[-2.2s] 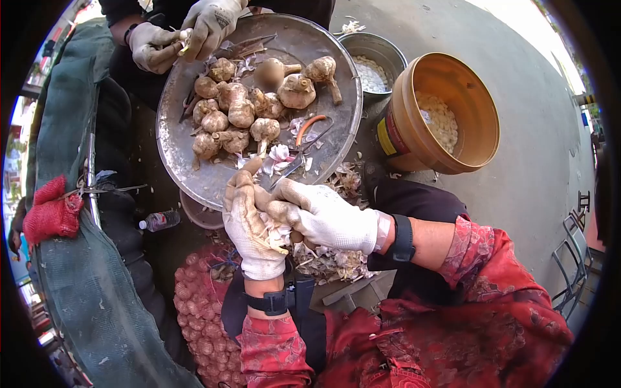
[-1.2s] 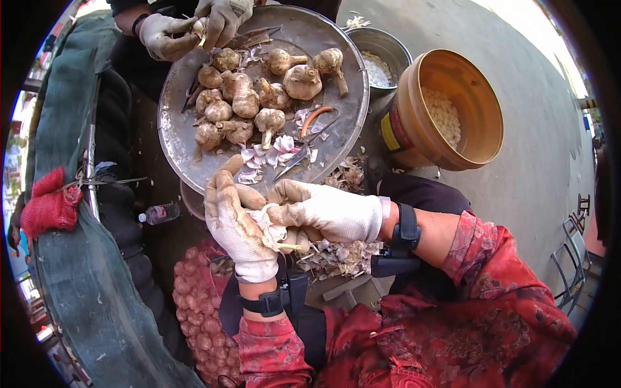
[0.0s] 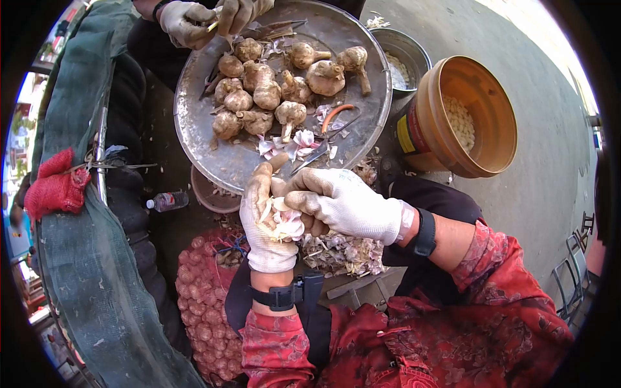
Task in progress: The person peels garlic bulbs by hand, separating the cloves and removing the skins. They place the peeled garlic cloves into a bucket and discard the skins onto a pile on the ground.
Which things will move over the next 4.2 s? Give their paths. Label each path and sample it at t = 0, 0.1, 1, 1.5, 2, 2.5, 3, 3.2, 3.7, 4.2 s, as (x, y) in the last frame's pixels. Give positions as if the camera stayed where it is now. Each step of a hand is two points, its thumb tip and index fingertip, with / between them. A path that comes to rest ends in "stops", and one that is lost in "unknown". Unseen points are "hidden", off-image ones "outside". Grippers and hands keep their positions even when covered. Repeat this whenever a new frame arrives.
partly peeled garlic bulb with stalk: (284, 220) (285, 220) (281, 213) (278, 213) (275, 203) (276, 207) (270, 210) (271, 207) (284, 204) (300, 218)
left hand: (265, 169)/(286, 159) (260, 173)/(279, 162) (245, 171)/(263, 157) (242, 176)/(255, 166) (255, 175)/(272, 164) (255, 174)/(274, 160) (250, 176)/(264, 165) (247, 178)/(261, 168) (268, 174)/(290, 166) (264, 168)/(286, 164)
right hand: (290, 196)/(285, 200) (290, 197)/(287, 199) (298, 194)/(296, 201) (284, 230)/(292, 191) (290, 208)/(294, 189) (289, 196)/(292, 210) (295, 224)/(283, 201) (297, 228)/(280, 203) (293, 209)/(302, 193) (312, 168)/(309, 194)

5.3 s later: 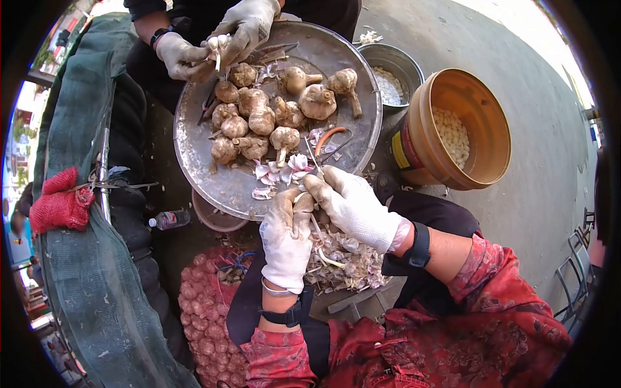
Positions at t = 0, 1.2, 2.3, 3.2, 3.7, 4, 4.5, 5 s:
partly peeled garlic bulb with stalk: (321, 249) (313, 266) (302, 243) hidden hidden hidden hidden hidden
small thin knife: (314, 160) (301, 181) (314, 165) (326, 150) (311, 162) (303, 183) (298, 184) (294, 185)
pale garlic clove: hidden hidden (324, 200) (323, 190) (308, 196) (305, 194) (302, 200) (299, 206)
left hand: (310, 197)/(303, 193) (314, 211)/(312, 209) (265, 195)/(276, 199) (287, 216)/(291, 214) (312, 207)/(298, 190) (304, 204)/(298, 194) (291, 201)/(295, 195) (307, 205)/(297, 214)
right hand: (312, 183)/(317, 197) (308, 195)/(307, 201) (314, 181)/(303, 197) (329, 158)/(304, 178) (320, 159)/(291, 178) (322, 165)/(285, 174) (308, 192)/(293, 190) (307, 190)/(300, 196)

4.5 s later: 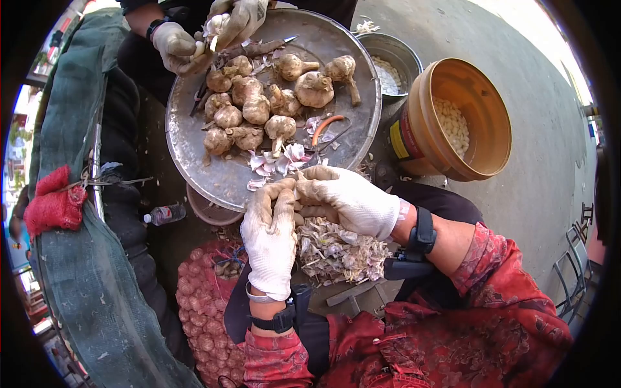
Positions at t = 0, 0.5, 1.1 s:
small thin knife: (295, 175) (291, 176) (285, 189)
left hand: (287, 192)/(292, 186) (304, 197)/(294, 206) (302, 197)/(302, 208)
right hand: (305, 183)/(289, 181) (305, 180)/(297, 188) (307, 187)/(305, 205)

